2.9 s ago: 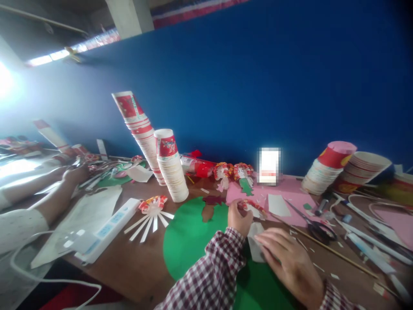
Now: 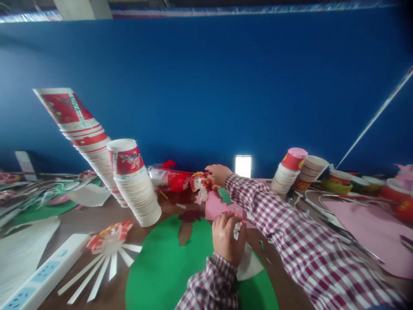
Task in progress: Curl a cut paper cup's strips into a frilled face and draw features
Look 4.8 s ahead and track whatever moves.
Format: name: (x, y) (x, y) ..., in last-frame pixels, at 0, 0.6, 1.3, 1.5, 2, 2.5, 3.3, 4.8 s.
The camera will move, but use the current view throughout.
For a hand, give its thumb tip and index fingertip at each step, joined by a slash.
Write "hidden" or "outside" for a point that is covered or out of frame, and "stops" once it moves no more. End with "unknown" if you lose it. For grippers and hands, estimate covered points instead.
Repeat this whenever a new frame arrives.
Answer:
frilled paper doll with green body: (217, 187) (219, 188) (218, 178) (220, 173) stops
right hand: (209, 175)/(206, 170) (216, 174)/(209, 173) (221, 164)/(219, 162) (223, 154)/(221, 153) (228, 153)/(226, 152) (229, 155)/(227, 155) (227, 157)/(224, 156) (224, 155)/(222, 154)

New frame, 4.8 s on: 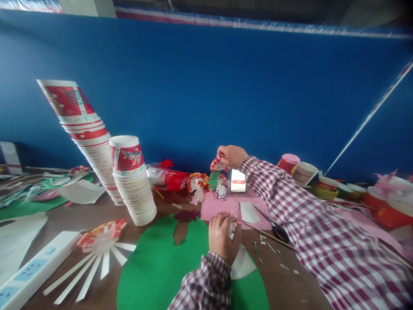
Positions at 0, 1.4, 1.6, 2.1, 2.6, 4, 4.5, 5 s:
frilled paper doll with green body: (218, 176) (215, 176) (214, 177) (207, 181) (211, 183) (218, 186) stops
right hand: (223, 157)/(220, 156) (219, 158)/(216, 156) (217, 158)/(215, 157) (208, 165)/(206, 163) (210, 166)/(208, 164) (216, 171)/(213, 170) (215, 172)/(212, 172) (214, 174)/(210, 173)

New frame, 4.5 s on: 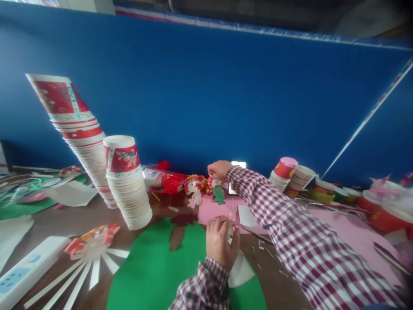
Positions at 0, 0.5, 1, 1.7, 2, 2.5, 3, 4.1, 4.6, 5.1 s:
frilled red and white paper cup face: (230, 228) (230, 229) (228, 228) (227, 229) (227, 229) (230, 231) (233, 233) (238, 236) stops
dark red paper body cutout: (183, 220) (183, 220) (183, 220) (183, 220) (183, 220) (183, 220) (183, 220) (184, 218) (209, 232) (212, 233)
left hand: (236, 230)/(236, 225) (236, 230)/(236, 226) (231, 227)/(234, 224) (208, 217)/(208, 210) (209, 221)/(211, 214) (218, 225)/(219, 217) (220, 224)/(221, 218) (182, 211)/(181, 209) (215, 222)/(211, 213) (216, 222)/(211, 215)
right hand: (213, 174)/(210, 174) (213, 177)/(208, 175) (216, 177)/(211, 173) (248, 235)/(242, 225) (253, 239)/(246, 231) (251, 240)/(244, 231) (250, 239)/(244, 231) (252, 238)/(245, 230) (247, 239)/(244, 231) (245, 252)/(243, 238)

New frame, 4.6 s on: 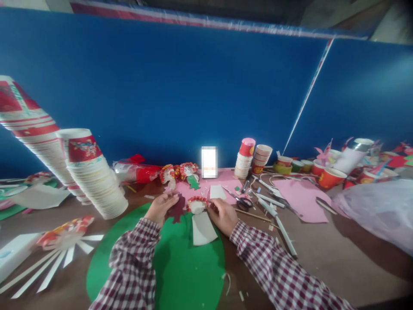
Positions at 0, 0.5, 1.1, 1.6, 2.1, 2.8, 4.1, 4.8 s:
dark red paper body cutout: (176, 208) (181, 209) (180, 207) (181, 208) (194, 218) (208, 224) (201, 222) (201, 223)
white paper cup wall piece: (203, 228) (203, 228) (208, 235) (212, 223) (226, 197) (222, 195) stops
left hand: (180, 198)/(178, 193) (183, 199)/(181, 195) (182, 198)/(180, 195) (183, 199)/(181, 196) (198, 205)/(196, 201) (209, 212)/(207, 204) (193, 205)/(184, 194) (191, 205)/(186, 190)
right hand: (209, 208)/(207, 202) (208, 218)/(207, 208) (208, 220)/(205, 213) (214, 207)/(213, 207) (231, 188)/(231, 187) (222, 193)/(221, 190) (204, 220)/(203, 209) (203, 221)/(201, 209)

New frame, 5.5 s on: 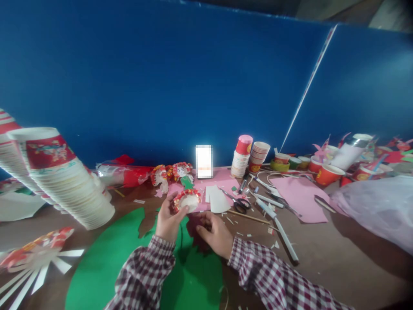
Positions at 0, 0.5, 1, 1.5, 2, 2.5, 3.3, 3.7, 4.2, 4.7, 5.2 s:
frilled red and white paper cup face: (188, 201) (191, 203) (192, 205) (202, 204) (201, 203) (197, 202) (197, 202) (198, 202) (199, 201) (192, 199) (195, 200)
dark red paper body cutout: (196, 230) (197, 230) (199, 231) (204, 231) (204, 231) (202, 229) (203, 229) stops
left hand: (188, 205)/(177, 192) (191, 207)/(182, 195) (192, 208)/(184, 194) (189, 205)/(188, 194) (199, 213)/(192, 200) (196, 210)/(188, 197) (196, 210)/(190, 199) (196, 211)/(191, 200) (194, 210)/(189, 201) (191, 208)/(188, 209) (193, 209)/(191, 208)
right hand: (198, 227)/(196, 218) (198, 225)/(199, 221) (198, 223)/(198, 219) (204, 214)/(202, 213) (205, 214)/(202, 214) (203, 218)/(203, 218) stops

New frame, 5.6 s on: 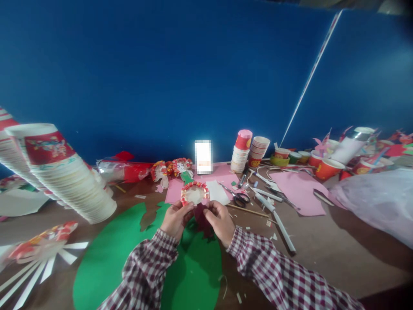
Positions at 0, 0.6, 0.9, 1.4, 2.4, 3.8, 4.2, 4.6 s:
frilled red and white paper cup face: (195, 195) (196, 195) (196, 195) (196, 195) (202, 197) (202, 199) stops
dark red paper body cutout: (203, 220) (203, 221) (202, 221) (202, 222) (203, 224) (204, 227) stops
left hand: (194, 203)/(193, 201) (195, 204)/(195, 200) (196, 203)/(195, 200) (196, 204)/(195, 200) (204, 212)/(200, 200) (203, 208)/(198, 201) stops
right hand: (204, 210)/(205, 211) (204, 211)/(205, 211) (204, 210)/(205, 211) (203, 210)/(203, 209) (207, 204)/(203, 202) (205, 206)/(202, 206) (204, 208)/(202, 209) (204, 208)/(202, 209)

